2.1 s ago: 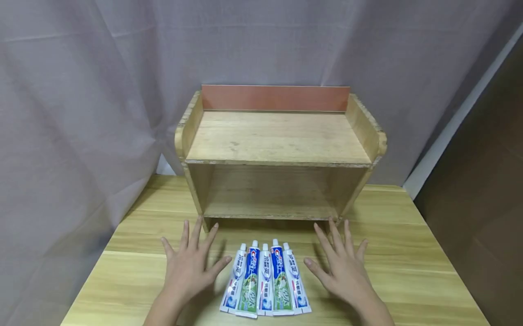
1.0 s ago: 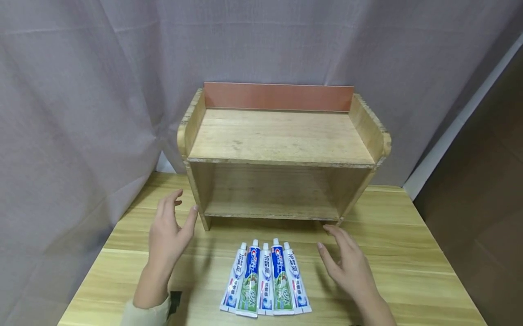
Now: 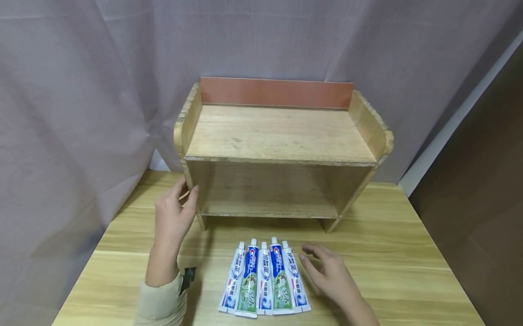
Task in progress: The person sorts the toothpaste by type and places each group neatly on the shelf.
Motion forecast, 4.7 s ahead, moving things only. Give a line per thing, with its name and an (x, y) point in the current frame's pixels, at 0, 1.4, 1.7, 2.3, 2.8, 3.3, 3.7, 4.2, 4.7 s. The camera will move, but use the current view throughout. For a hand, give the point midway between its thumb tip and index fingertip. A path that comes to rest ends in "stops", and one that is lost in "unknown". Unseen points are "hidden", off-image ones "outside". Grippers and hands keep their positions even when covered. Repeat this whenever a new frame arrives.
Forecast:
white toothpaste tube with blue lettering: (295, 277) (294, 276) (294, 277) (298, 275) (301, 268) (304, 262) (306, 259) (308, 256) (310, 251)
right hand: (310, 251) (299, 271) (300, 272) (301, 271) (306, 262) (310, 257) (312, 254) (315, 251) (316, 248)

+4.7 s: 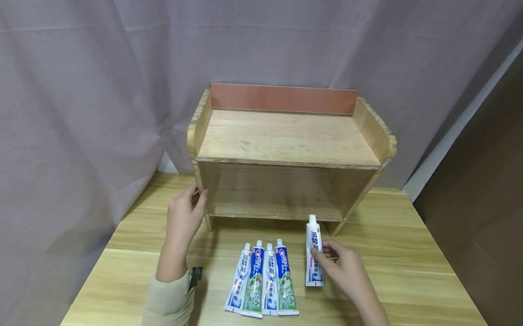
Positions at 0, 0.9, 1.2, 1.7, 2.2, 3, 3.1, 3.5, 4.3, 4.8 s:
white toothpaste tube with blue lettering: (315, 252) (319, 240) (320, 237) (321, 230) (323, 223) (329, 215) (330, 213) (334, 208) (339, 197) (341, 190)
right hand: (321, 248) (327, 238) (328, 234) (328, 228) (330, 222) (338, 214) (339, 213) (343, 208) (348, 197) (350, 191)

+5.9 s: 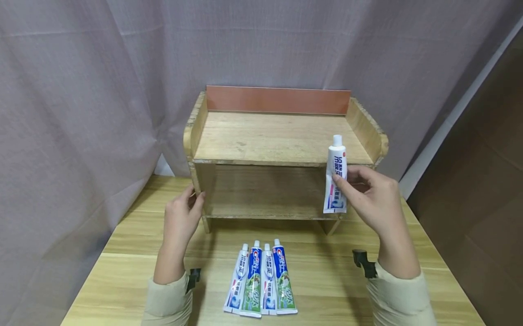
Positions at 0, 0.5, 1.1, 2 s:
white toothpaste tube with blue lettering: (336, 176) (339, 168) (342, 160) (339, 153)
right hand: (345, 174) (348, 168) (350, 160) (349, 152)

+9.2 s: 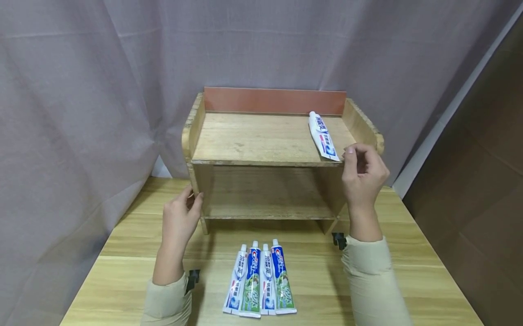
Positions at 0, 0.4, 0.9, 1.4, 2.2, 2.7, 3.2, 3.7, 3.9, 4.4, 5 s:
right hand: (358, 149) (359, 150) (359, 152) (341, 194) (322, 217) (311, 224) (294, 239) (291, 245) (290, 246) (289, 249) (287, 255)

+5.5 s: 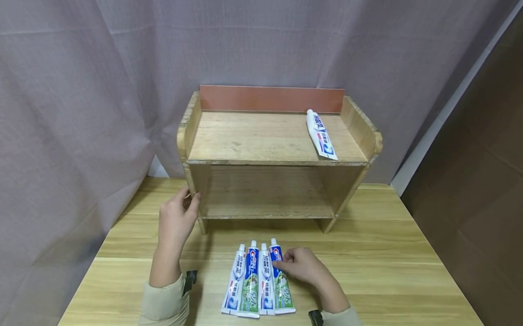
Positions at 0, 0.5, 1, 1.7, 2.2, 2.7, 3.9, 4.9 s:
blue and green Crest toothpaste tube: (280, 276) (280, 277) (280, 276) (282, 276) (282, 276) (283, 272) (285, 264) (285, 255)
right hand: (287, 264) (288, 267) (289, 266) (290, 266) (290, 266) (291, 263) (290, 256) (293, 249)

